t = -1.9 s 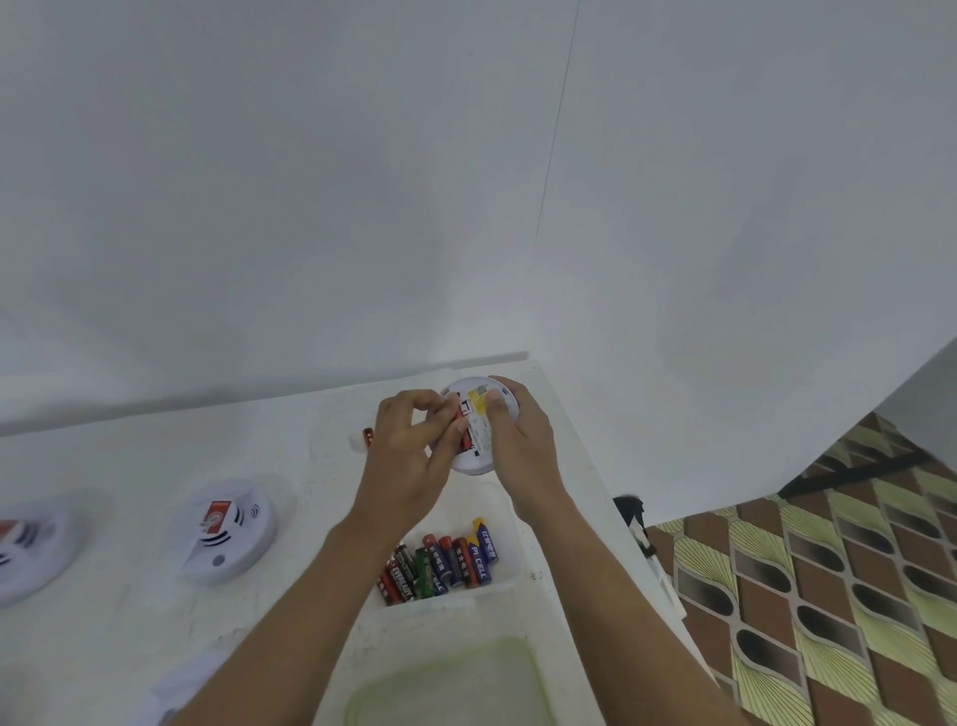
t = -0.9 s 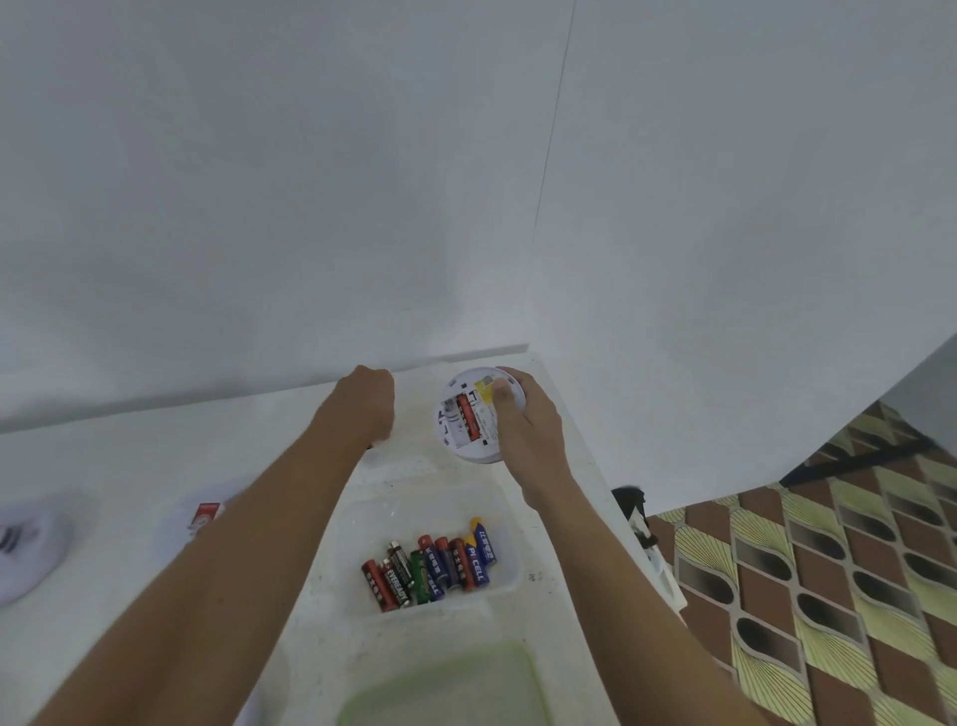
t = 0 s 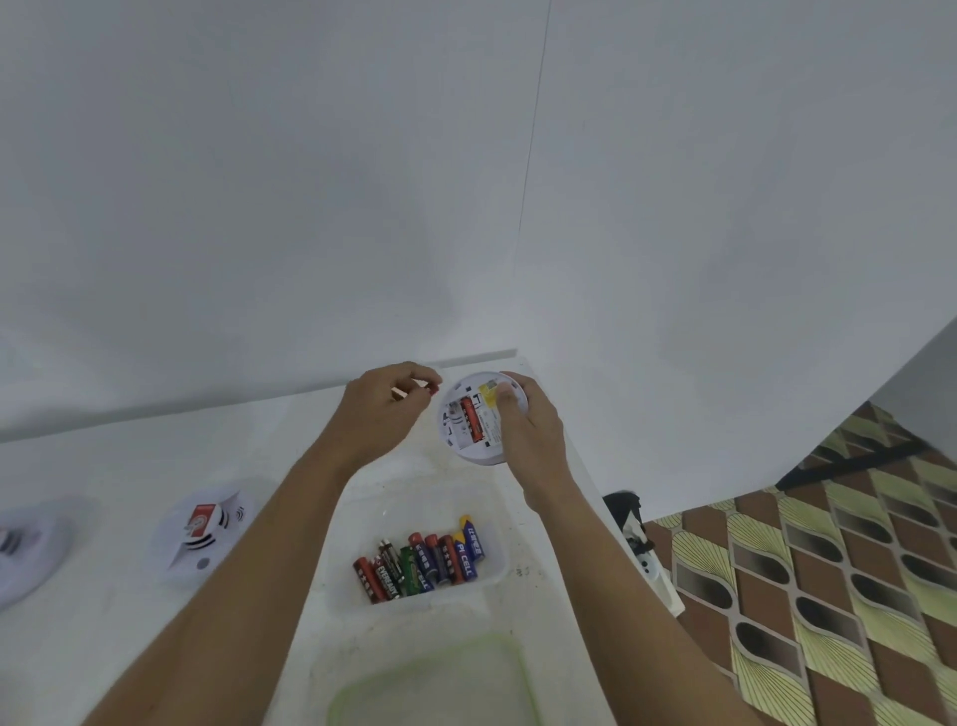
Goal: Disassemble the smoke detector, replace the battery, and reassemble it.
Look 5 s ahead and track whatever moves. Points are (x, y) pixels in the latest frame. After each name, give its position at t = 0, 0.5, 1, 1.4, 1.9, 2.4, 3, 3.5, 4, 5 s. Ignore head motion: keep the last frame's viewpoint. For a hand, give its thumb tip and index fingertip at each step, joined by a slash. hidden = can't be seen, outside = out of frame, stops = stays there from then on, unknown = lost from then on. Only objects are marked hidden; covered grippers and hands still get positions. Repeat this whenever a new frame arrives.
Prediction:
white round smoke detector: (481, 418) (499, 426) (500, 457) (512, 509) (439, 596) (271, 720) outside outside outside outside
red AA battery: (417, 386) (475, 429) (473, 467) (486, 525) (396, 624) outside outside outside hidden hidden
white detector mounting plate: hidden hidden outside outside outside outside outside outside (90, 701) outside
left hand: (425, 385)/(441, 381) (484, 454)/(491, 432) (496, 485)/(485, 438) (499, 524)/(497, 491) (384, 622)/(396, 587) outside outside outside outside outside
right hand: (507, 383)/(493, 377) (524, 391)/(512, 381) (524, 416)/(504, 407) (535, 475)/(515, 452) (436, 704)/(437, 543) outside/(297, 655) outside outside outside outside

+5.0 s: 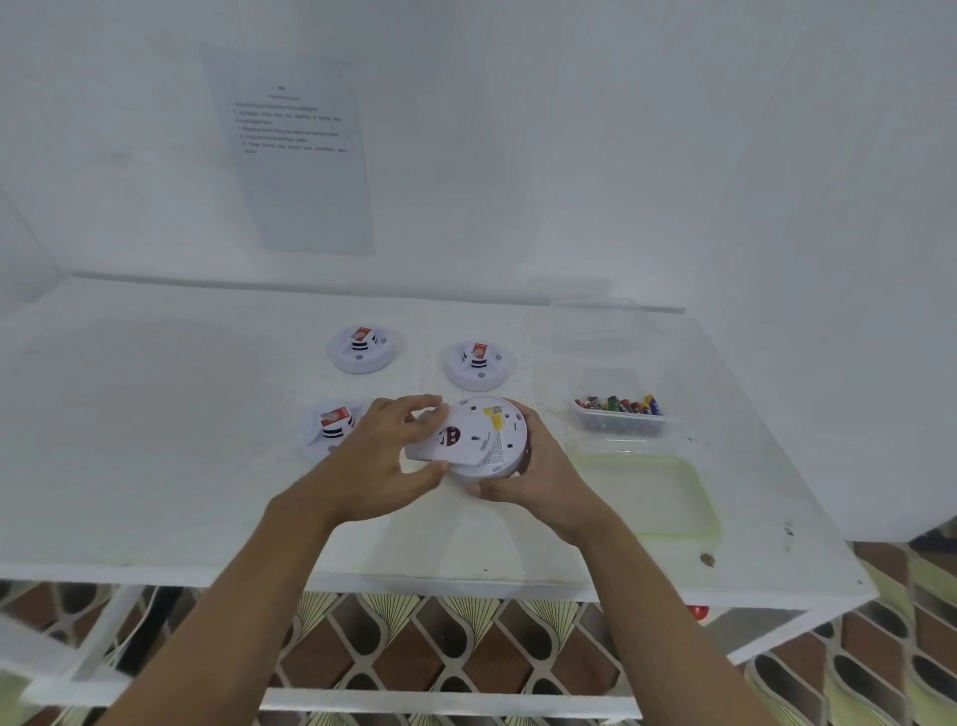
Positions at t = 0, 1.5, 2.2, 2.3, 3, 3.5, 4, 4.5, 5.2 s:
white round smoke detector: (487, 439) (473, 449) (473, 447) (474, 445) (482, 446) (490, 443) (448, 417) (450, 412) (454, 410)
white detector mounting plate: (452, 437) (461, 445) (463, 444) (464, 442) (474, 442) (487, 430) hidden hidden hidden
left hand: (447, 463)/(449, 403) (475, 464)/(461, 405) (479, 460)/(468, 404) (478, 462)/(472, 405) (484, 461)/(482, 398) (444, 483)/(456, 431) (406, 406)/(402, 369) (457, 445)/(420, 372) (463, 439)/(424, 368)
right hand: (471, 496)/(489, 412) (468, 504)/(476, 411) (469, 503)/(474, 409) (471, 501)/(475, 408) (484, 503)/(475, 409) (482, 481)/(484, 422) (491, 416)/(483, 387) (490, 413)/(484, 377) (493, 410)/(487, 371)

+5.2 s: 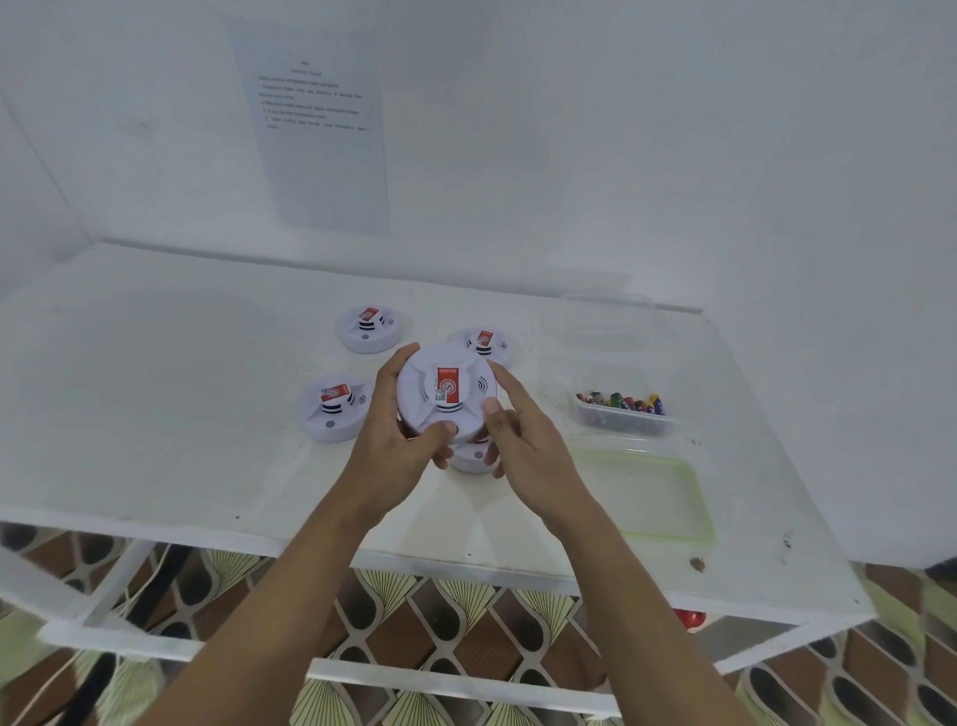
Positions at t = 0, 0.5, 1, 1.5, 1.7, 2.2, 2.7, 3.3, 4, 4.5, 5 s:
white round smoke detector: (447, 392) (457, 389) (467, 390) (456, 395) (454, 396) (418, 396) (362, 407) (349, 403) (337, 397) (319, 381) (275, 335)
left hand: (454, 422)/(420, 349) (463, 418)/(431, 345) (454, 407)/(447, 344) (423, 390)/(427, 364) (423, 390)/(424, 364) (384, 387)/(382, 359) (328, 400)/(327, 369) (313, 402)/(314, 364) (300, 403)/(301, 360) (288, 390)/(271, 354) (245, 332)/(235, 321)
right hand: (485, 395)/(484, 356) (498, 395)/(492, 354) (510, 389)/(504, 351) (495, 395)/(489, 358) (493, 393)/(488, 355) (454, 394)/(449, 357) (396, 407)/(396, 369) (380, 403)/(380, 365) (369, 397)/(371, 360) (352, 381)/(355, 346) (301, 337)/(304, 315)

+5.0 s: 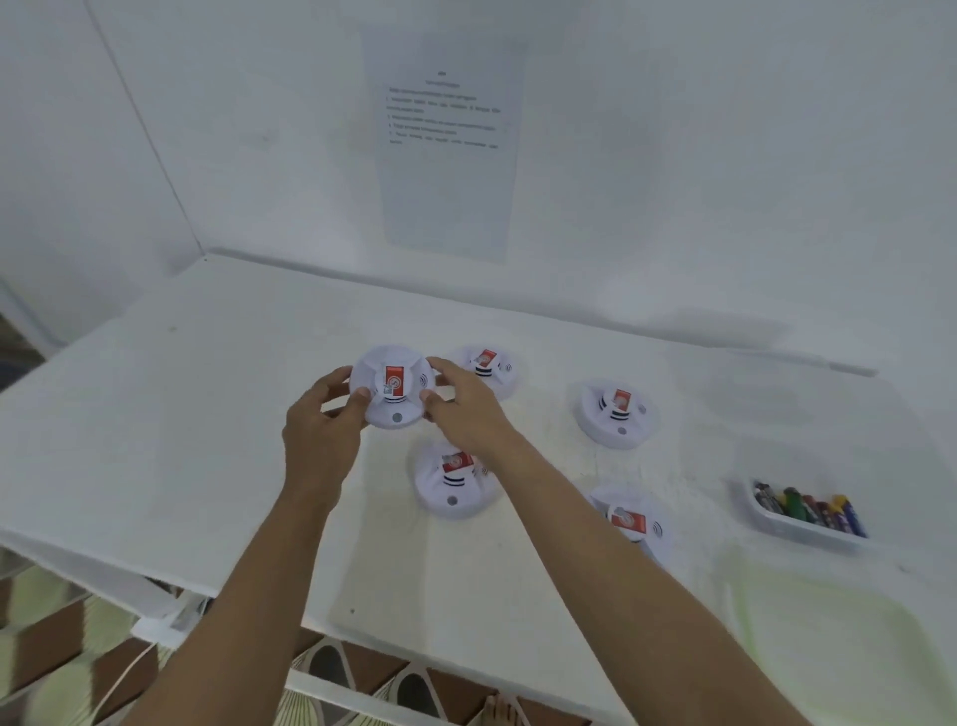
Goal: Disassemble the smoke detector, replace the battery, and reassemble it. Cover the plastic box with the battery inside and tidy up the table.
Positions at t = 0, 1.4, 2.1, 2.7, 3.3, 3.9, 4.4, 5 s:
white round smoke detector: (393, 386) (369, 394) stops
clear lid with green rim: (840, 647) (840, 647) (827, 645) (867, 642) outside (860, 492) (837, 490) (829, 487)
left hand: (366, 387)/(354, 370) (546, 483)/(561, 465) (768, 609)/(722, 564) (786, 588)/(745, 549) (823, 528)/(860, 513) (791, 467)/(762, 432) (766, 464)/(751, 430) (789, 464)/(751, 423)
right hand: (423, 392)/(424, 363) (601, 461)/(583, 446) (918, 650)/(914, 615) outside/(942, 584) outside (941, 521)/outside (918, 502)/(905, 466) (894, 476)/(872, 464)

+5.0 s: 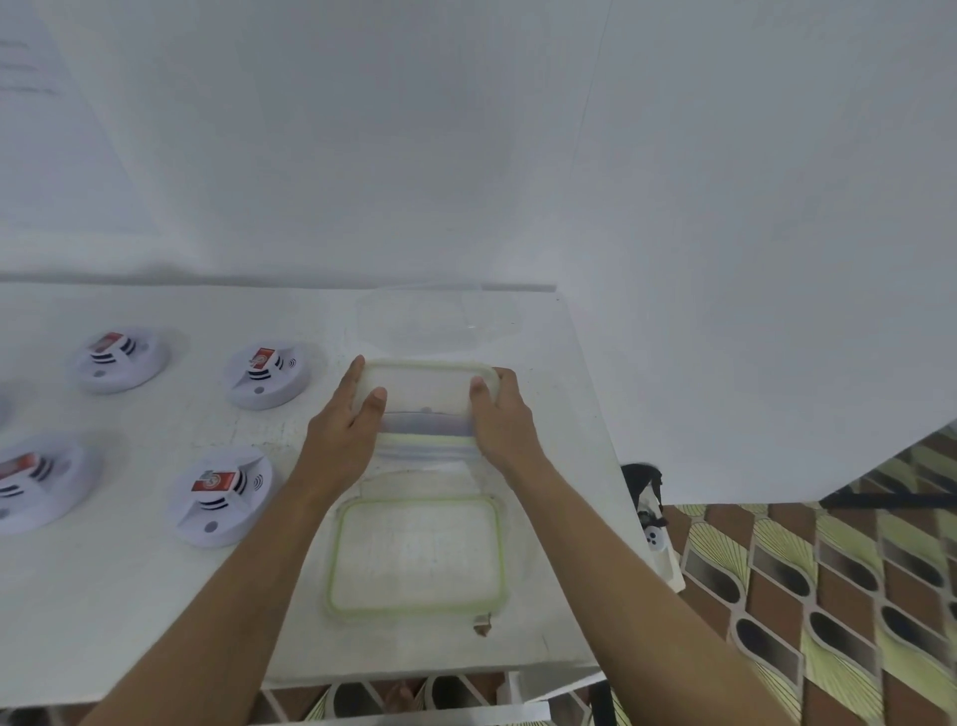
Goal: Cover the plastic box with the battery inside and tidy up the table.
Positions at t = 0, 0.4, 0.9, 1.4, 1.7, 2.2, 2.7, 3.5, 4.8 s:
clear lid with green rim: (426, 400) (424, 400) (476, 399) (474, 398) (481, 397) (497, 402) (486, 418) (502, 405) (457, 398)
clear plastic box of batteries: (426, 424) (425, 423) (478, 410) (476, 409) (481, 408) (498, 413) (483, 427) (500, 418) (457, 411)
left hand: (378, 387)/(362, 355) (392, 385)/(378, 352) (487, 427)/(434, 334) (482, 420)/(450, 350) (489, 413)/(459, 362) (457, 393)/(444, 400) (474, 377)/(461, 344) (490, 395)/(428, 364) (422, 386)/(384, 376)
right hand: (480, 377)/(485, 370) (479, 373)/(486, 363) (535, 361)/(533, 360) (527, 355)/(521, 352) (554, 350)/(562, 351) (534, 384)/(537, 368) (508, 376)/(495, 370) (558, 373)/(559, 371) (529, 394)/(516, 397)

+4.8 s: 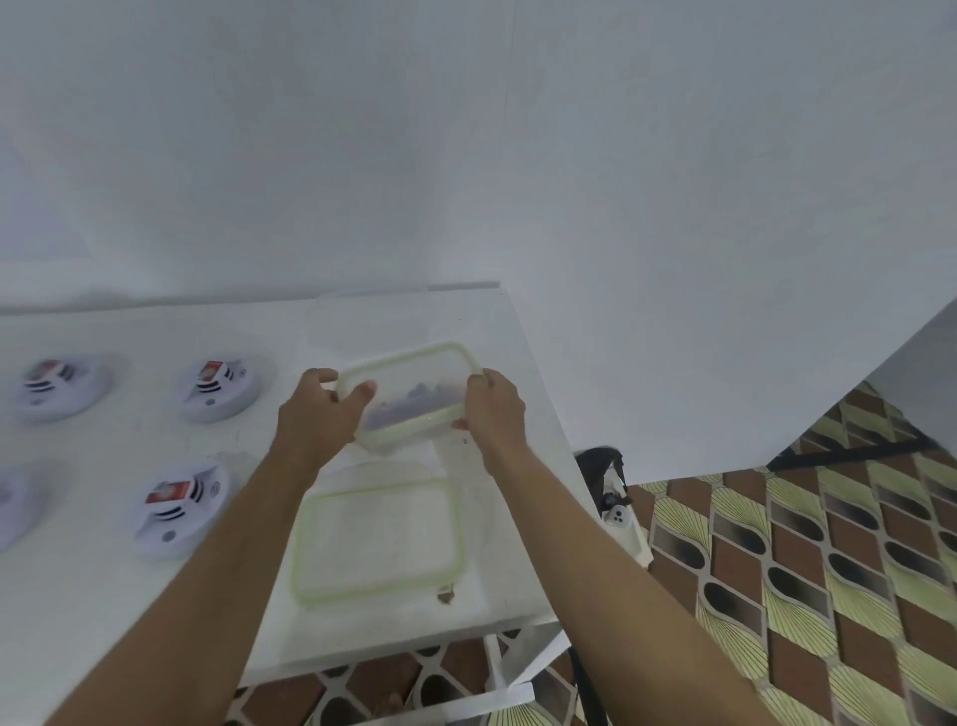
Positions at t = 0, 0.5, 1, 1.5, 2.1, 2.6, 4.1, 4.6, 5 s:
clear lid with green rim: (408, 389) (367, 396) stops
clear lid with green rim: (378, 540) (378, 540) (381, 541) (341, 462) (337, 327) (367, 280) (376, 309) stops
clear plastic box of batteries: (411, 404) (371, 409) stops
left hand: (372, 380)/(336, 375) (291, 412)/(275, 412) (313, 543)/(281, 514) (246, 465)/(243, 479) (268, 330)/(233, 323) (311, 272)/(286, 265) (320, 297)/(318, 282) (328, 300)/(318, 291) (350, 292)/(326, 287)
right hand: (475, 378)/(465, 383) (447, 404)/(440, 406) (442, 508)/(456, 484) (445, 411)/(435, 406) (412, 328)/(411, 298) (418, 278)/(444, 256) (420, 285)/(426, 284) stops

